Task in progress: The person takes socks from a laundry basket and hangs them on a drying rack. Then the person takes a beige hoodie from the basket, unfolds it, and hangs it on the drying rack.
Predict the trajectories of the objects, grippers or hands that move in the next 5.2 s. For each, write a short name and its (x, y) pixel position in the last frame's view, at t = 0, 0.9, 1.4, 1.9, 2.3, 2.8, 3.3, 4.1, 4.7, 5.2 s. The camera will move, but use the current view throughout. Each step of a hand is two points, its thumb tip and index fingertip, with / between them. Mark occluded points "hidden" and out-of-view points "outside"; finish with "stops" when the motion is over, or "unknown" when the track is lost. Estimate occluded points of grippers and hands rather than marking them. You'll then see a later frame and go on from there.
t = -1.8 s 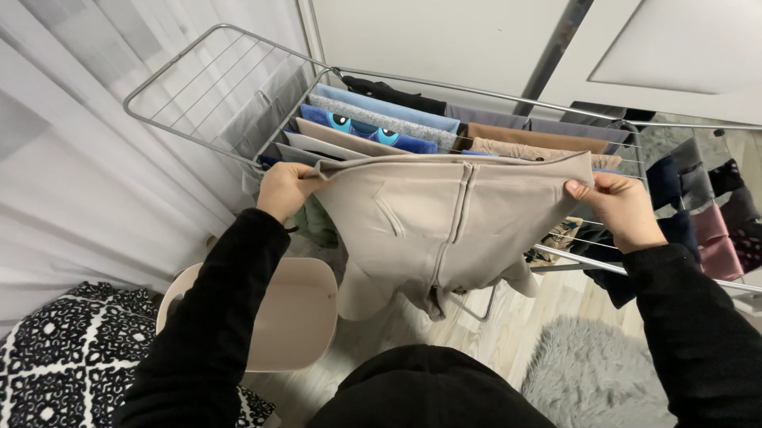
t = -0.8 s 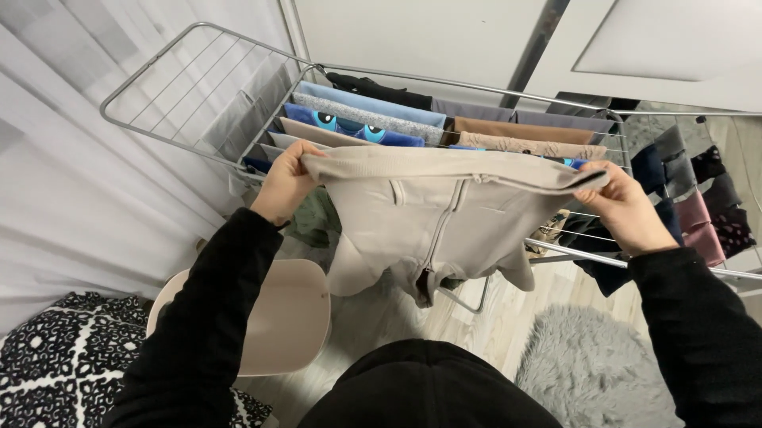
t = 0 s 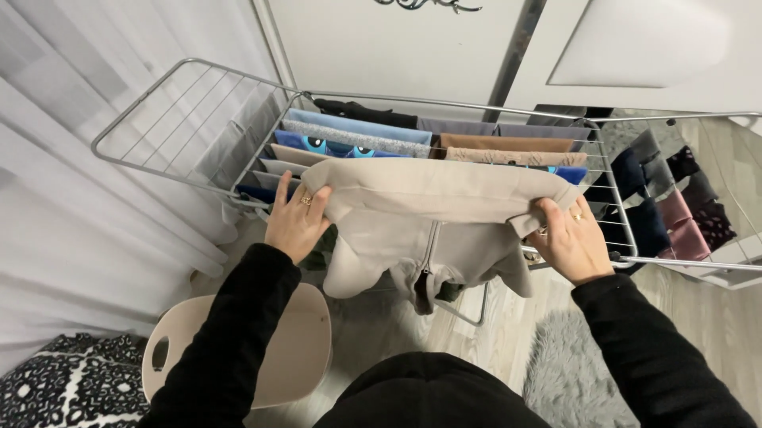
beige zip-up hoodie: (431, 226) (454, 119) (438, 110) (452, 92) (447, 100) (440, 113) (444, 135) (442, 150) (441, 157) (440, 159)
left hand: (325, 215)/(328, 190) (351, 47)/(332, 10) (363, 13)/outside (371, 29)/outside (376, 46)/(379, 16) (378, 72)/(382, 48) (394, 97)/(387, 81) (393, 110)/(387, 98) (385, 127)/(393, 102) (384, 130)/(381, 117)
right hand: (531, 228)/(538, 204) (577, 60)/(617, 34) (540, 57)/(576, 31) (532, 52)/(552, 13) (520, 62)/(527, 33) (499, 88)/(504, 60) (493, 110)/(497, 88) (483, 126)/(491, 109) (481, 123)/(486, 109) (484, 129)/(495, 112)

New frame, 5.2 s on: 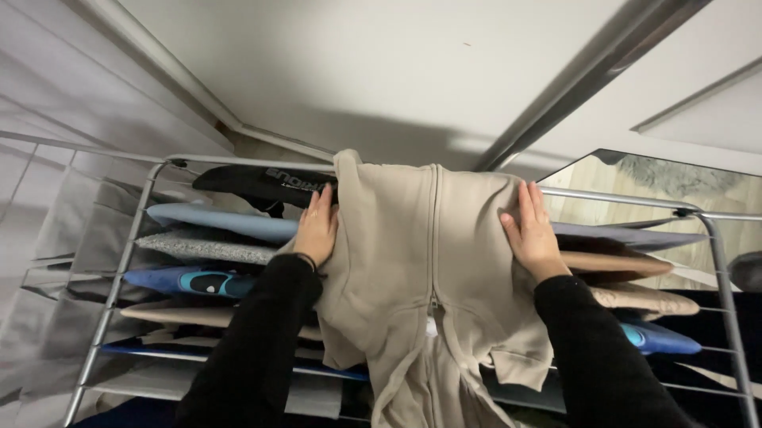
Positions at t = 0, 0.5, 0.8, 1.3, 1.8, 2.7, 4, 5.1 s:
beige zip-up hoodie: (431, 273) (430, 281) (429, 286) (431, 290) (430, 295) (434, 263) (425, 236) (416, 229)
left hand: (337, 212)/(329, 186) (323, 296)/(318, 278) (344, 343)/(328, 325) (351, 319)/(341, 306) (337, 283)/(353, 277) (310, 237)/(316, 228) (298, 186)/(303, 185) (313, 208)/(298, 205)
right hand: (503, 216)/(522, 183) (542, 286)/(556, 269) (536, 334)/(556, 314) (517, 346)/(518, 336) (531, 300)/(506, 293) (545, 257)/(550, 237) (530, 211)/(536, 206) (520, 219)/(520, 216)

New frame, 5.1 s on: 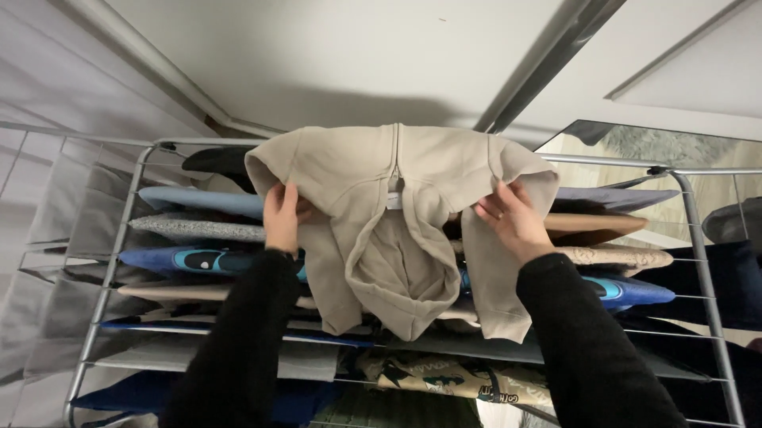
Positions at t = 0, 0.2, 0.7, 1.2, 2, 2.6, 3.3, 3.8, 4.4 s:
left hand: (297, 177)/(283, 178) (294, 227)/(273, 226) (331, 277)/(317, 271) (242, 278)/(226, 271) (426, 349)/(417, 312) (432, 351)/(426, 326) (422, 353)/(424, 334) stops
right hand: (500, 182)/(500, 181) (511, 209)/(513, 207) (522, 274)/(535, 269) (536, 286)/(531, 281) (596, 244)/(586, 241) (605, 211)/(600, 206) (571, 178)/(567, 164) (555, 179)/(561, 176) (564, 177)/(581, 178)

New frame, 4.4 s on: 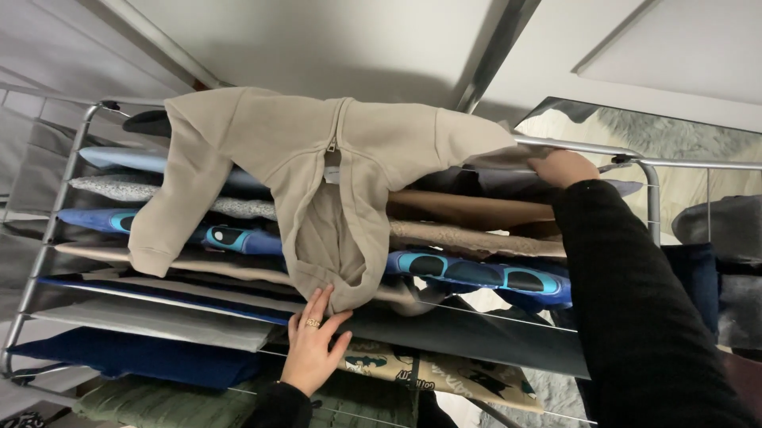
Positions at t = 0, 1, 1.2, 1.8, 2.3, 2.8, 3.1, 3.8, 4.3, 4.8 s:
beige zip-up hoodie: (331, 162) (327, 163) (327, 164) (326, 161) (328, 160) (313, 154) (294, 127) (279, 122) (303, 130) (307, 133)
left hand: (348, 335)/(351, 318) (350, 333)/(346, 319) (345, 328)/(338, 320) (293, 315)/(280, 291) (309, 313)/(296, 288) (279, 233)/(257, 199) (262, 142)/(235, 90) (240, 122)/(233, 89) (258, 166)/(260, 164) (291, 197)/(286, 180)
right hand: (525, 160)/(548, 163) (463, 157)/(442, 139) (463, 159)/(442, 151) (466, 160)/(449, 156) (463, 156)/(454, 150) (431, 168)/(418, 165) (400, 180)/(387, 178) (319, 169)/(309, 146) (341, 164)/(356, 161) (353, 168)/(361, 159)

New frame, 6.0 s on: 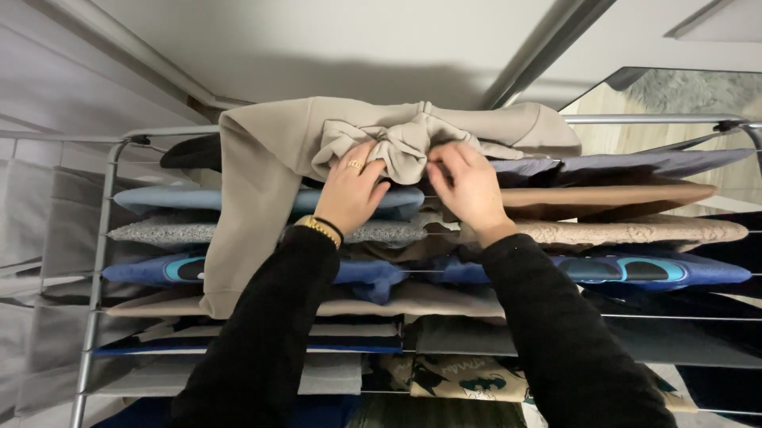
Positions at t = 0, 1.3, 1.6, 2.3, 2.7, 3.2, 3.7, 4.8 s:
beige zip-up hoodie: (383, 138) (381, 135) (382, 134) (384, 133) (371, 130) (378, 127) (388, 115) (361, 129)
left hand: (390, 183)/(384, 160) (385, 178)/(365, 144) (392, 171)/(369, 144) (381, 175)/(368, 146) (358, 193)/(337, 163) (354, 195)/(336, 167) (351, 196)/(333, 168) (281, 246)/(272, 221)
right hand: (427, 167)/(426, 158) (401, 185)/(407, 152) (399, 191)/(410, 150) (400, 177)/(391, 149) (352, 169)/(336, 147) (343, 155)/(347, 159) (358, 156)/(375, 158) (259, 147)/(230, 136)

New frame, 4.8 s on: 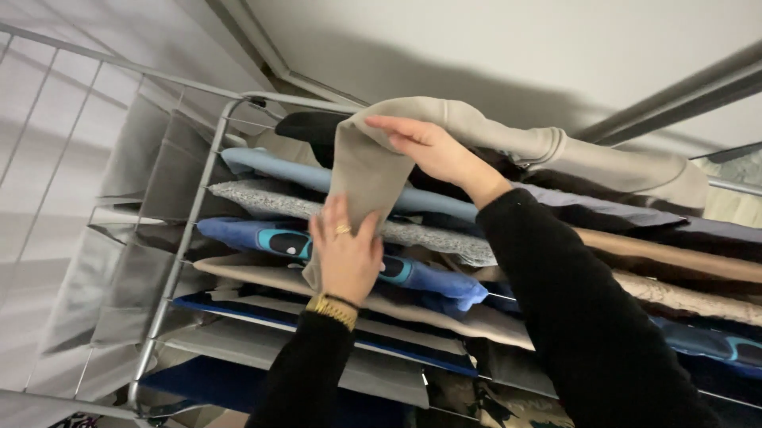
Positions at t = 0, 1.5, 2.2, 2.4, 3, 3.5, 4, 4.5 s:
beige zip-up hoodie: (500, 143) (516, 142) (533, 142) (539, 143) (541, 148) stops
left hand: (375, 240)/(375, 213) (349, 280)/(351, 257) (349, 279)/(351, 256) (350, 279)/(352, 257) (355, 276)/(355, 253) (375, 258)/(375, 243) (440, 170)/(442, 162) (432, 96)/(405, 119)
right hand: (394, 138)/(368, 121) (381, 130)/(384, 129) (398, 125)/(426, 121) (399, 128)/(418, 123) (422, 152)/(423, 154) (569, 193)/(570, 196) (699, 173)/(699, 177) (674, 136)/(663, 166)

